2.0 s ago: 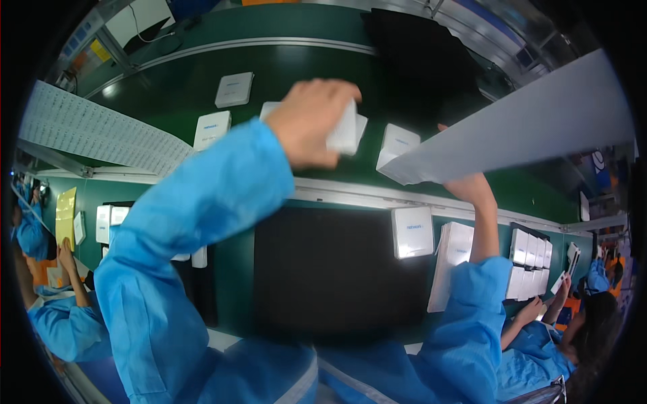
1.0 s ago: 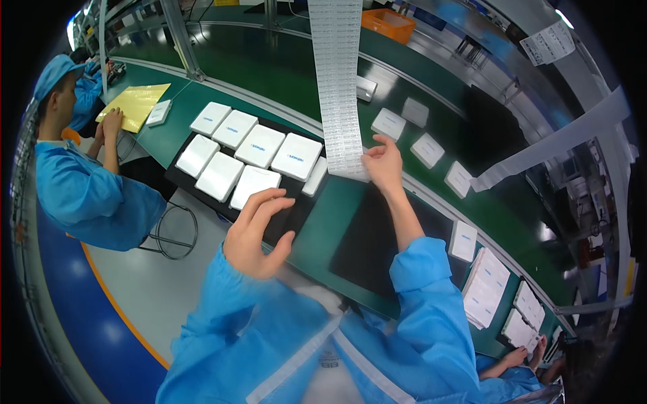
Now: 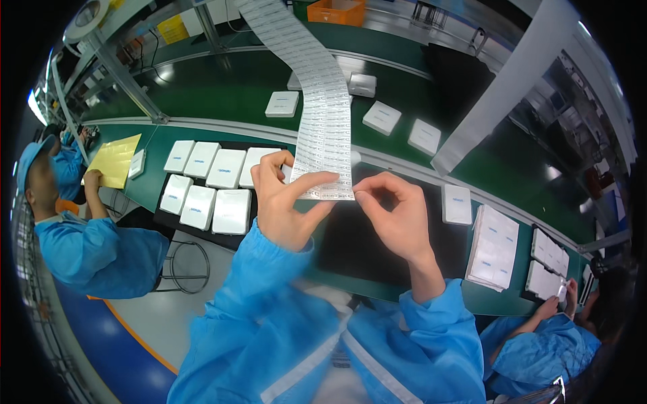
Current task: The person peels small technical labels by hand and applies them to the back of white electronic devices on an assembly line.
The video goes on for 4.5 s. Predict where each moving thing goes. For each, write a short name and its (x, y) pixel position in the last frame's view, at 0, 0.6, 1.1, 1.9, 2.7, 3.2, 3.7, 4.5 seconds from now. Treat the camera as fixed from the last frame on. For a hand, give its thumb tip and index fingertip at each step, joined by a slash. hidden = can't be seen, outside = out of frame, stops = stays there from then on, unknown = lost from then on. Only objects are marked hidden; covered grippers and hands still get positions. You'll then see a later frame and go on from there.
long strip of barcode labels: (323, 101) (303, 99) (275, 93) (277, 106) (304, 128) (299, 137) (297, 139) (297, 142)
white network device: (457, 204) (457, 204) (452, 202) (369, 208) (372, 208) (379, 212) stops
small barcode label: (340, 194) (351, 193) (457, 179) (365, 180) (382, 218) (377, 215) (378, 215) hidden
left hand: (327, 206)/(331, 184) (339, 194)/(340, 192) (333, 214)/(322, 208) (331, 204)/(342, 189) (354, 222)/(369, 173) (356, 221)/(369, 173) stops
right hand: (360, 196)/(358, 187) (354, 201)/(354, 193) (447, 206)/(460, 181) (374, 229)/(372, 180) (380, 220)/(386, 218) (374, 218)/(379, 215) (374, 216)/(377, 215) unknown

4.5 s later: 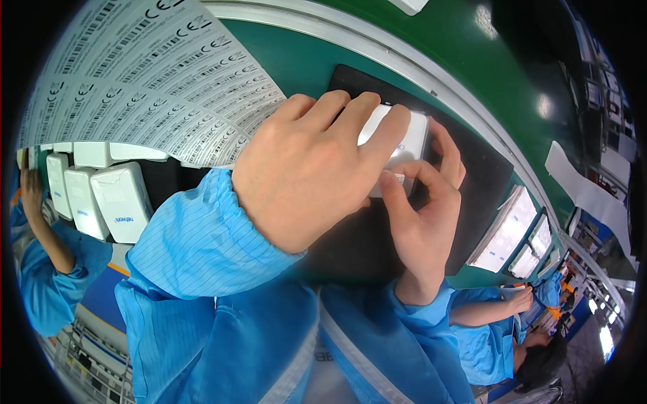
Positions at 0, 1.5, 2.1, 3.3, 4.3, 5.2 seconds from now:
long strip of barcode labels: (152, 86) (149, 88) (150, 86) (138, 72) (56, 86) hidden
white network device: (390, 150) (387, 151) (389, 152) (392, 152) (392, 164) outside
small barcode label: hidden (388, 176) (387, 176) (374, 171) (380, 169) (416, 324)
left hand: (346, 187)/(389, 111) (344, 184)/(383, 112) (348, 185)/(388, 113) (340, 186)/(383, 118) (314, 186)/(368, 126) (201, 236)/(182, 226)

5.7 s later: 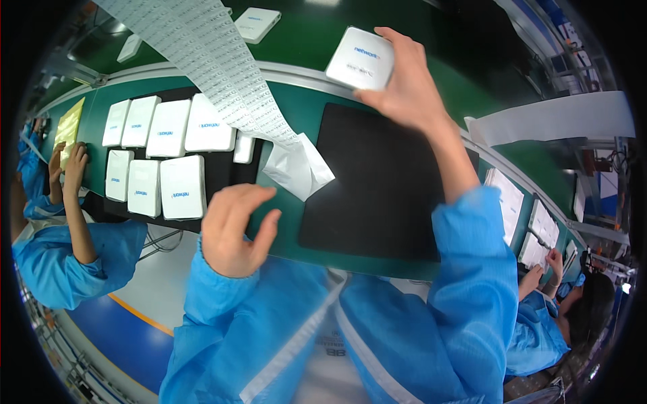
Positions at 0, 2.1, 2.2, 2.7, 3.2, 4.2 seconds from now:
long strip of barcode labels: (212, 61) (212, 61) (212, 61) (212, 61) (212, 61) (108, 33)
white network device: (362, 60) (300, 39) (300, 39) (300, 39) hidden hidden
black tray with seven white devices: (169, 155) (169, 155) (168, 157) (181, 148) (172, 154) (234, 146)
left hand: (269, 214)/(267, 193) (104, 174)/(101, 171) (103, 163)/(104, 162) (114, 152)/(115, 143) (111, 178)/(114, 166) (239, 47)/(245, 40)
right hand: (362, 93)/(378, 30) (259, 202)/(259, 172) (247, 198)/(257, 162) (232, 176)/(265, 146) (250, 164)/(269, 123) (221, 251)/(252, 220)

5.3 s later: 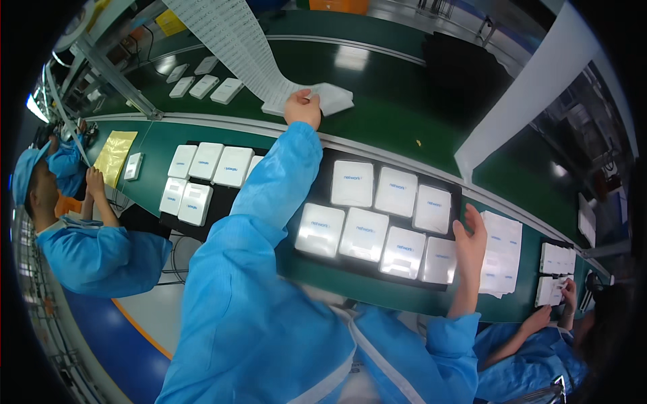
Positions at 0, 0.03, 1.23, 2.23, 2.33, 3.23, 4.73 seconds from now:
long strip of barcode labels: (238, 45) (243, 43) (294, 154) (283, 134) (269, 130) (303, 145) (265, 168)
small barcode label: hidden hidden (337, 228) (337, 188) (372, 178) (340, 219) (335, 246)
left hand: (322, 95)/(306, 89) (325, 94)/(312, 86) (307, 231)/(308, 214) (313, 205)/(307, 198) (298, 189)/(292, 180) (325, 218)/(332, 206) (305, 250)/(318, 215)
right hand: (457, 223)/(468, 205) (459, 226)/(471, 206) (340, 225)/(366, 177) (341, 198)/(340, 194) (369, 191)/(367, 191) (347, 224)/(348, 222) (334, 252)/(341, 252)

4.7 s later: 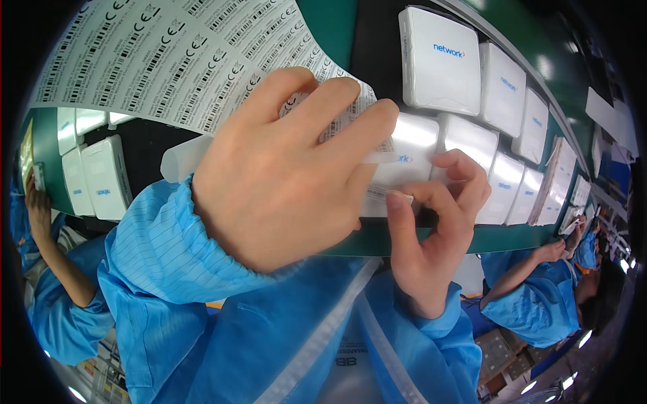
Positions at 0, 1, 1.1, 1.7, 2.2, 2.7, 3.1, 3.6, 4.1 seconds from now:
long strip of barcode labels: (187, 61) (182, 71) (183, 70) (171, 57) (164, 57) (173, 50) (86, 58) (72, 139) (134, 94)
small barcode label: hidden hidden hidden hidden hidden hidden hidden (359, 285) (474, 248)
left hand: (331, 211)/(350, 139) (322, 216)/(352, 135) (320, 217)/(354, 135) (310, 216)/(355, 138) (310, 216)/(355, 135) (322, 216)/(364, 132) (312, 203)/(356, 141) (305, 306)/(290, 267) (338, 266)/(315, 254)
right hand: (387, 200)/(399, 201) (383, 199)/(396, 201) (386, 200)/(397, 201) (406, 198)/(410, 213) (419, 238)/(421, 195) (381, 253)/(375, 185) (401, 251)/(452, 182) (364, 290)/(373, 277) (476, 264)/(486, 256)

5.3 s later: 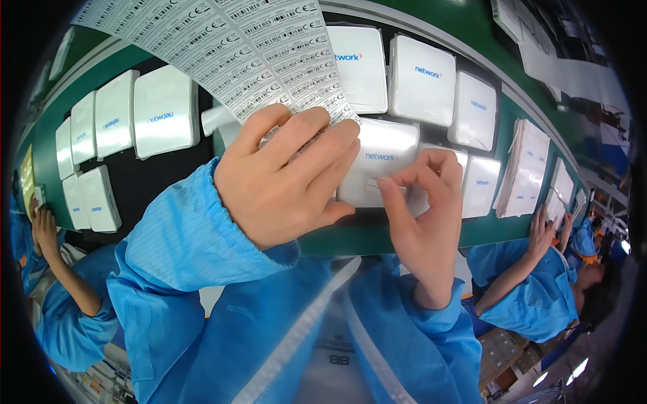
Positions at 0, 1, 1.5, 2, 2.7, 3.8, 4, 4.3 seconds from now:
long strip of barcode labels: (253, 50) (183, 38) (181, 40) (181, 39) (183, 37) (181, 34) (175, 35) (174, 35)
small barcode label: (380, 184) (357, 97) (357, 98) (356, 100) hidden (361, 102) stops
left hand: (329, 195)/(350, 141) (294, 132)/(291, 71) (295, 130)/(290, 71) (296, 127)/(290, 70) (298, 132)/(297, 72) (297, 134)/(304, 83) stops
right hand: (384, 186)/(396, 183) (363, 96)/(370, 91) unknown

